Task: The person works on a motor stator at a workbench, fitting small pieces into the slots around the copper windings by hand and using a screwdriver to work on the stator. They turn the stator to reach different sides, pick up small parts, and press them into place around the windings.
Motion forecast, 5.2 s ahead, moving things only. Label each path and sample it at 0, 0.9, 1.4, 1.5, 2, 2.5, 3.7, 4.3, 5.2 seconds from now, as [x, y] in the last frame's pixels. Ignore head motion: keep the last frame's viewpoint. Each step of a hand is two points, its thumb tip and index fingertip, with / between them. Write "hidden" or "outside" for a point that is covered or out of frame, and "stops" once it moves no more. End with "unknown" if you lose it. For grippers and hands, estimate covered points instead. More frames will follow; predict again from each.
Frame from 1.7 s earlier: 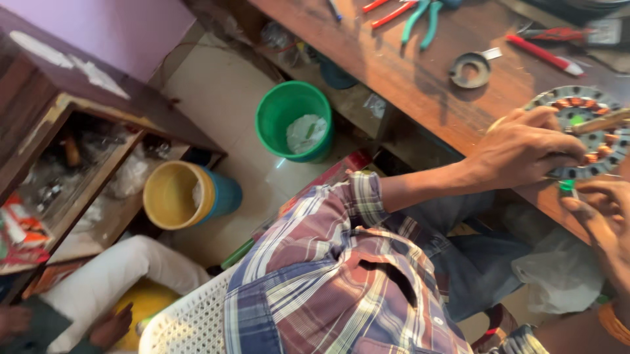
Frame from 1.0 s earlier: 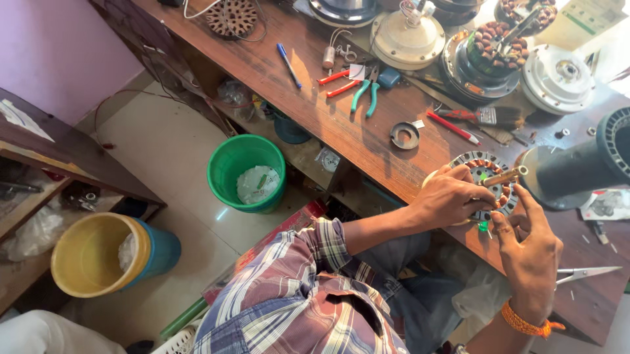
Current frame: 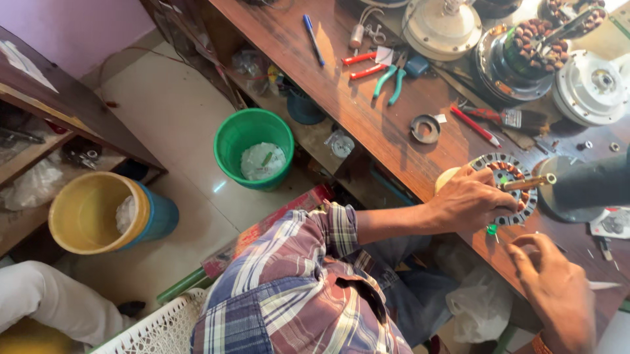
motor stator with copper windings: [500, 189] [495, 186] [495, 186] [494, 185] [493, 184] [493, 186] [488, 190] [488, 189] [470, 178]
left hand: [514, 219]/[522, 209] [499, 220]/[510, 208] [504, 218]/[514, 206] [505, 219]/[514, 207] [505, 217]/[516, 205] [503, 218]/[512, 206] [485, 222]/[493, 215] [484, 221]/[491, 214] [461, 199]/[472, 193]
right hand: [511, 248]/[520, 238] [501, 230]/[519, 212] [503, 228]/[526, 209] [503, 234]/[521, 223] [491, 235]/[509, 223] [487, 235]/[495, 228] [491, 234]/[508, 222] [476, 242]/[484, 223] [471, 213]/[510, 197]

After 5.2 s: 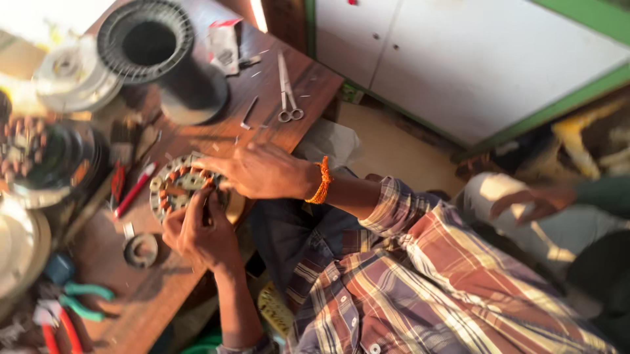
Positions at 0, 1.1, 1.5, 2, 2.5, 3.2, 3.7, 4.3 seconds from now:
motor stator with copper windings: [189, 192] [185, 190] [180, 197] [193, 193] [196, 203] [203, 200] [188, 200] [188, 200]
small green screwdriver: hidden [222, 163] [228, 168] [236, 173] [242, 172] stops
thin copper wire strand: hidden hidden hidden hidden hidden hidden [223, 256] [221, 271]
left hand: [215, 195]/[206, 187] [206, 193]/[200, 188] [200, 199]/[197, 194] [228, 198]/[219, 197] [212, 234]/[188, 233] [229, 231]/[175, 228] [232, 273]/[222, 274] [205, 289]/[196, 291]
right hand: [225, 193]/[200, 159] [477, 221]/[451, 195] [532, 270]/[511, 250] [231, 184]/[232, 180] unknown

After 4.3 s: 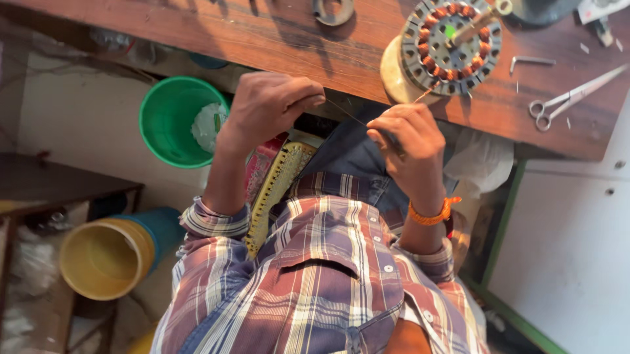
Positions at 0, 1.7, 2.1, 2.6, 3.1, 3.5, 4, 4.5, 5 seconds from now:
thin copper wire strand: [349, 113] hidden hidden hidden [413, 170] hidden hidden hidden [430, 127]
right hand: [367, 131]/[374, 122] [327, 185]/[329, 177] [344, 171]/[346, 165] [406, 189]/[408, 183] [407, 176]/[416, 171] [436, 161]/[416, 164] [450, 142]/[488, 124] [420, 142]/[437, 125] [439, 138]/[452, 141]

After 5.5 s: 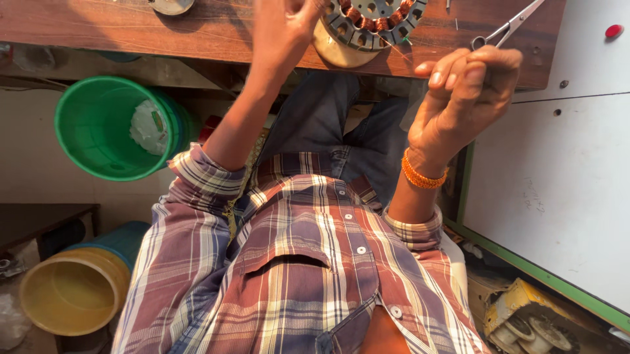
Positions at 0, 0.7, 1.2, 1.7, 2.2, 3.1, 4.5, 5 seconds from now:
motor stator with copper windings: [370, 14] [384, 18] outside outside outside outside outside outside
thin copper wire strand: [398, 51] hidden hidden hidden hidden [447, 27] hidden hidden
left hand: outside [380, 44]/[383, 22] [380, 36]/[382, 19] [392, 25]/[387, 11] [386, 30]/outside [386, 35]/[390, 8] [384, 87]/[396, 53] [385, 125]/[392, 111]
right hand: [478, 65]/[471, 65] [488, 27]/[473, 35] [504, 10]/[491, 11] [519, 5]/[506, 5] [483, 25]/[471, 29] [499, 52]/[485, 47] [440, 56]/[450, 53] [399, 126]/[410, 124]

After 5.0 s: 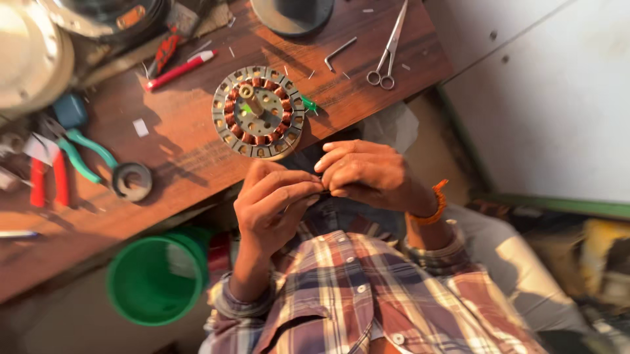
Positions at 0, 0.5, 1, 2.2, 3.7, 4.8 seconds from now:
motor stator with copper windings: [258, 111] [258, 111] [258, 111] [280, 119] [276, 109] [261, 105]
thin copper wire strand: hidden hidden [301, 167] [338, 148] hidden hidden
left hand: [320, 193]/[317, 183] [301, 209]/[295, 204] [306, 187]/[305, 185] [305, 137]/[269, 111] [303, 123]/[294, 116] [289, 131]/[284, 125]
right hand: [328, 191]/[336, 184] [332, 200]/[323, 196] [314, 194]/[316, 185] [319, 99]/[322, 93] [307, 112]/[309, 103] [343, 164]/[290, 166]

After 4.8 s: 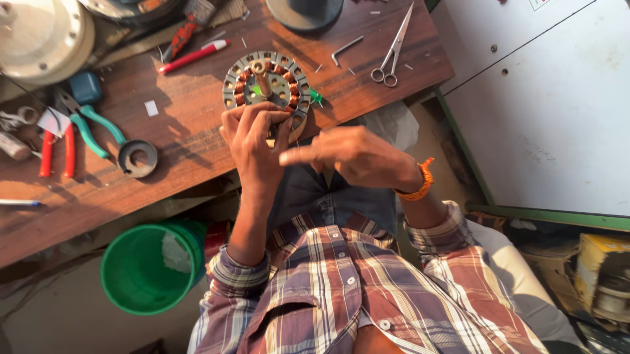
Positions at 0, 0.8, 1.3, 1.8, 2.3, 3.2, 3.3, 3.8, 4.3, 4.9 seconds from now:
motor stator with copper windings: [266, 95] [265, 90] [266, 89] [267, 87] [268, 87] [268, 85] stops
left hand: [291, 123]/[286, 116] [288, 116]/[287, 104] [290, 114]/[291, 103] [291, 113]/[290, 102] [298, 111]/[292, 101] [298, 110]/[295, 101] [298, 110]/[295, 101] [300, 109]/[295, 98] [300, 107]/[295, 96] [294, 105]/[290, 91]
right hand: [341, 156]/[290, 153] [319, 97]/[295, 73] [325, 107]/[300, 79] [325, 107]/[292, 76] [338, 125]/[297, 111] [349, 154]/[309, 148] [331, 124]/[303, 117] [335, 118]/[289, 103] [344, 144]/[302, 134] [337, 120]/[288, 101]

